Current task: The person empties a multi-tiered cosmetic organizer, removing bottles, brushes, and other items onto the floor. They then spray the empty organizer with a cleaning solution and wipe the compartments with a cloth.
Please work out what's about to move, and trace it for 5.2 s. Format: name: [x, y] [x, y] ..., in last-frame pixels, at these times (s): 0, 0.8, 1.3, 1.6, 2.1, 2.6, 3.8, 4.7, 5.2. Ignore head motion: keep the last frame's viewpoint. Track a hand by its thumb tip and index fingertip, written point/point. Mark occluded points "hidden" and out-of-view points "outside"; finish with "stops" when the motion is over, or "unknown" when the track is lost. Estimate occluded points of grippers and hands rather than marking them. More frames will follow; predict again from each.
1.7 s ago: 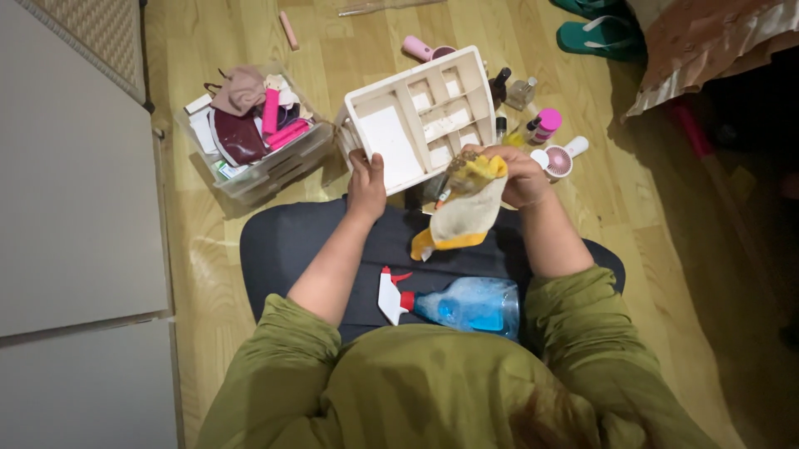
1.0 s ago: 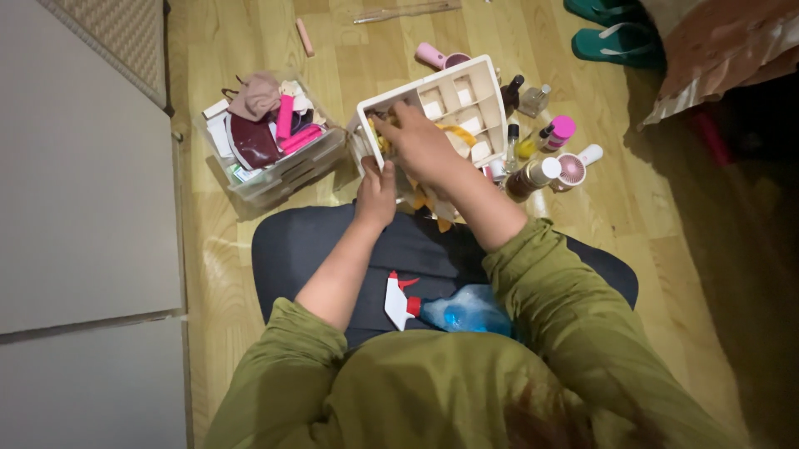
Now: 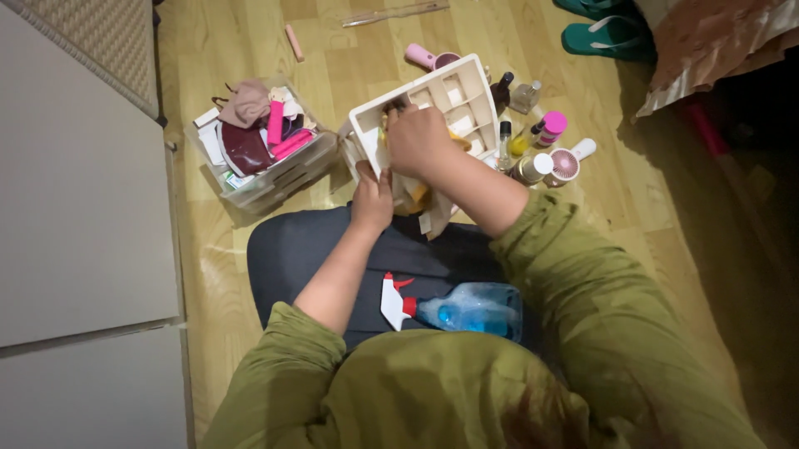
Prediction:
yellow and white cleaning cloth: [418, 190] [414, 199] [412, 191] [416, 199] [414, 190] [423, 208] [415, 134] [454, 202] [458, 184]
left hand: [385, 168]/[374, 164] [387, 168]/[373, 165] [386, 169]/[374, 167] [383, 166]/[371, 162] [383, 171]/[368, 151] [381, 169]/[376, 161] [385, 165]/[366, 148] stops
right hand: [398, 150]/[404, 120] [406, 175]/[413, 138] [381, 159]/[402, 112] [400, 173]/[413, 140] [408, 167]/[380, 137] [418, 189]/[388, 180] [432, 75]/[435, 60] [449, 171]/[448, 154] [455, 168]/[462, 144]

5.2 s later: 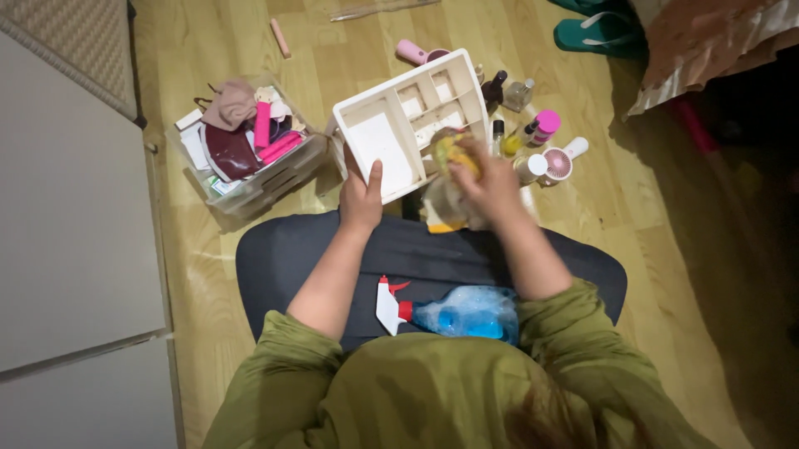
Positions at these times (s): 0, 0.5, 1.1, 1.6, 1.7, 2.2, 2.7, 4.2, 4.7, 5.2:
white plastic cosmetic organizer: [409, 126] [412, 130] [399, 119] [388, 107] [387, 105] [389, 105] [391, 106] [414, 131] stops
yellow and white cleaning cloth: [449, 185] [452, 200] [469, 181] [463, 188] [466, 192] [488, 195] [501, 189] [456, 200] [452, 206] [428, 180]
left hand: [378, 164]/[354, 141] [381, 166]/[369, 151] [368, 153]/[348, 134] [348, 138]/[330, 122] [348, 138]/[329, 120] [348, 139]/[329, 119] [351, 138]/[332, 120] [385, 186]/[371, 169] [380, 173]/[366, 164] [380, 174]/[368, 167]
right hand: [447, 168]/[454, 143] [438, 180]/[431, 164] [481, 188]/[458, 150] [489, 204]/[478, 152] [496, 200]/[485, 150] [544, 153]/[541, 137] [560, 140]/[570, 150] [446, 172]/[454, 169] [439, 179]/[437, 181] [421, 194]/[429, 194]

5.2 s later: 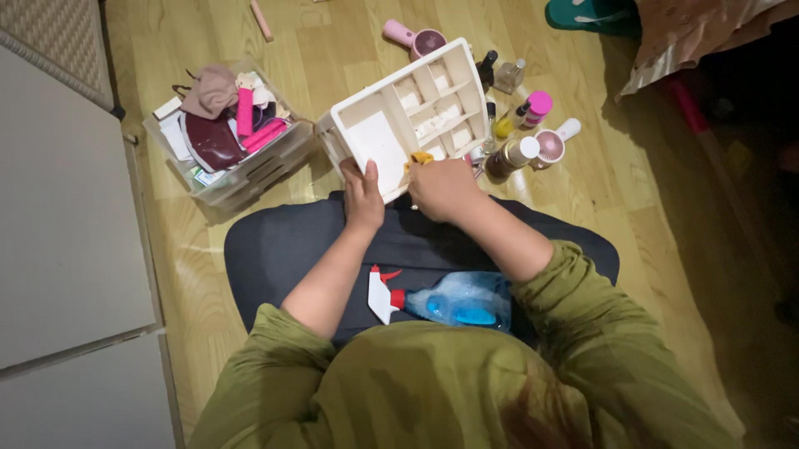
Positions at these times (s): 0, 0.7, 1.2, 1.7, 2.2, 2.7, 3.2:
yellow and white cleaning cloth: [421, 168] [423, 176] [390, 169] [396, 136] [415, 150] [428, 211] [417, 184]
left hand: [370, 164]/[358, 156] [370, 165]/[360, 154] [377, 165]/[367, 156] [380, 164]/[368, 158] [391, 168]/[373, 155] [387, 167]/[369, 153] [394, 172]/[375, 156]
right hand: [413, 184]/[421, 183] [421, 155]/[407, 151] [371, 147]/[354, 125] [382, 142]/[389, 105] [395, 152]/[412, 119] [418, 194]/[427, 185] [406, 159]/[391, 155]

